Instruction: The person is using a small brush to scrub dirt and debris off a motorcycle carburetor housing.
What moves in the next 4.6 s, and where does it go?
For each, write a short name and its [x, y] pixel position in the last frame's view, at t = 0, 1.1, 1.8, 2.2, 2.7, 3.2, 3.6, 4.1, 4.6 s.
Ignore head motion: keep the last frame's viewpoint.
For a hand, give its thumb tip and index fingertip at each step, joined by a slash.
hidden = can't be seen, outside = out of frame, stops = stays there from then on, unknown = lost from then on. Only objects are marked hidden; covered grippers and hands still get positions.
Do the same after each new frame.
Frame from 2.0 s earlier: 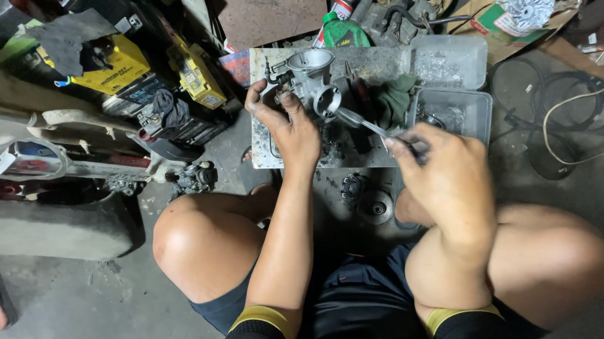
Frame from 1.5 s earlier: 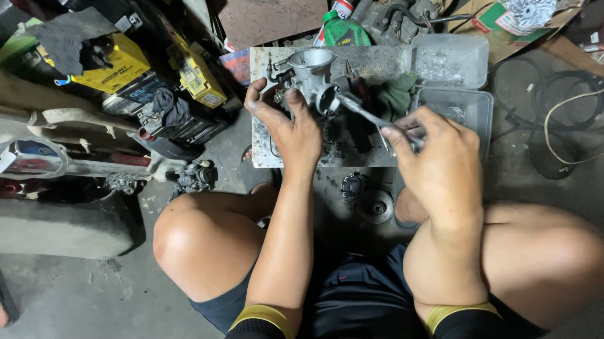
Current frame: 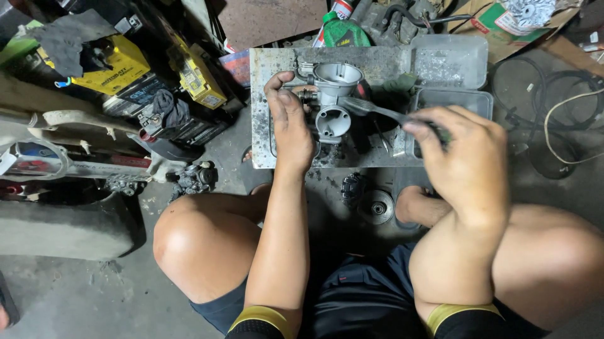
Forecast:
silver carburetor housing: [332, 100] [351, 103] [329, 103] [318, 106] [309, 104] [308, 105] [304, 102] stops
grimy gray toothbrush: [394, 115] [385, 121] [385, 125] [390, 129] [374, 127] [361, 143] [368, 122] [368, 125] [370, 133]
left hand: [282, 94]/[291, 79] [316, 104]/[302, 79] [261, 94]/[296, 79] [256, 94]/[296, 72] [253, 92]/[302, 71] [251, 92]/[311, 73] [246, 95]/[281, 85] [249, 94]/[283, 76] [251, 93]/[273, 80]
right hand: [409, 120]/[407, 121] [408, 123]/[400, 122] [398, 126]/[394, 124] [403, 129]/[398, 128] [388, 127]/[385, 124] [377, 145]/[370, 142] [382, 128]/[383, 120] [379, 131]/[377, 125] [381, 137]/[377, 133]

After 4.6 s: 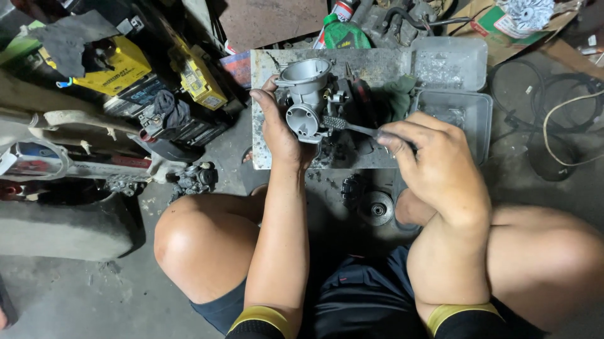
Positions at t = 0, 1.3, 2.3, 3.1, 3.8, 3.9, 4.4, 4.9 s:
silver carburetor housing: [309, 100] [315, 98] [328, 95] [324, 96] [321, 99] [314, 98] [311, 101] [306, 104]
grimy gray toothbrush: [372, 133] [379, 142] [366, 142] [385, 134] [378, 124] [389, 127] [388, 127] [377, 139]
left hand: [253, 93]/[276, 79] [261, 82]/[291, 85] [273, 82]/[293, 81] [265, 83]/[298, 85] [269, 80]/[317, 74] [262, 83]/[312, 71] [259, 85]/[302, 77] [258, 87]/[314, 71]
right hand: [383, 137]/[379, 133] [390, 145]/[389, 139] [381, 145]/[373, 135] [400, 137]/[393, 131] [391, 127]/[389, 122] [402, 131]/[399, 125] [401, 133]/[398, 127] [393, 141]/[383, 137]

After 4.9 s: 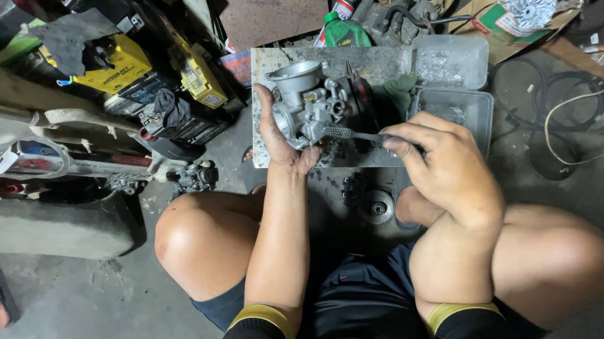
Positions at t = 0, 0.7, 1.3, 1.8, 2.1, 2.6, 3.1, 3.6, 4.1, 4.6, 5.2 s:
grimy gray toothbrush: [376, 138] [383, 135] [392, 136] [392, 138] [403, 142] [407, 143] [401, 139] [398, 140] [400, 140] [397, 137] [410, 130]
left hand: [257, 87]/[312, 70] [253, 87]/[301, 69] [254, 89]/[301, 69] [257, 87]/[299, 75] [259, 85]/[300, 84] [258, 85]/[299, 80] [258, 84]/[295, 86] [257, 84]/[294, 86] [256, 84]/[298, 85] [259, 83]/[299, 82] [257, 83]/[298, 79]
right hand: [391, 140]/[381, 136] [395, 138]/[391, 132] [407, 142]/[406, 136] [404, 142]/[405, 136] [417, 148]/[420, 140] [417, 150]/[422, 142] [411, 144]/[418, 139] [411, 146]/[415, 140] [412, 146]/[416, 140] [409, 144]/[415, 136] [424, 139]/[424, 138]

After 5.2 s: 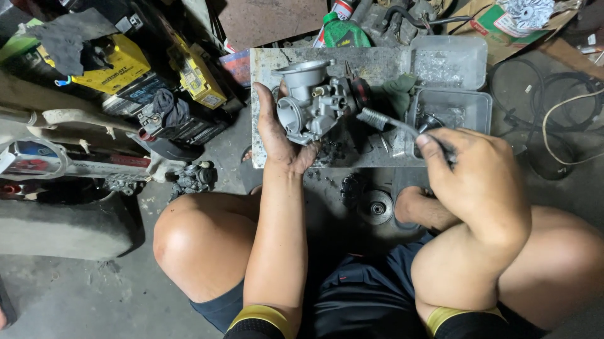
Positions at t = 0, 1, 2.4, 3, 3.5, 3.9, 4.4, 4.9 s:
silver carburetor housing: [310, 102] [304, 100] [302, 106] [297, 113] [295, 112] [296, 111] [302, 111] [308, 111]
grimy gray toothbrush: [410, 131] [407, 134] [404, 139] [376, 156] [379, 152] [392, 158] [393, 160] [387, 158]
left hand: [257, 83]/[298, 80] [254, 88]/[320, 75] [256, 86]/[322, 74] [263, 100]/[318, 88] [257, 94]/[309, 81] [252, 90]/[307, 81] [255, 87]/[316, 81] [258, 89]/[324, 77]
right hand: [424, 140]/[424, 139] [418, 140]/[421, 133] [418, 151]/[418, 145] [384, 163]/[386, 155] [386, 163]/[391, 152] [404, 170]/[408, 160] [402, 172]/[405, 163] [395, 172]/[398, 164]

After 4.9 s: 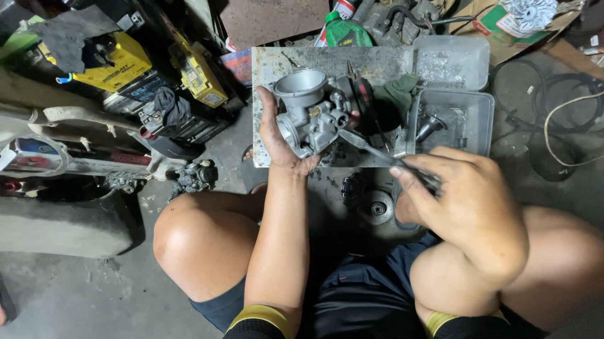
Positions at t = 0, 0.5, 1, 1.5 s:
grimy gray toothbrush: [389, 159] [392, 155] [392, 148] [399, 142]
left hand: [260, 89]/[327, 77] [258, 90]/[310, 67] [258, 87]/[304, 72] [256, 86]/[300, 76]
right hand: [397, 173]/[400, 165] [399, 167]/[404, 161] [399, 160]/[406, 153] [407, 155]/[413, 147]

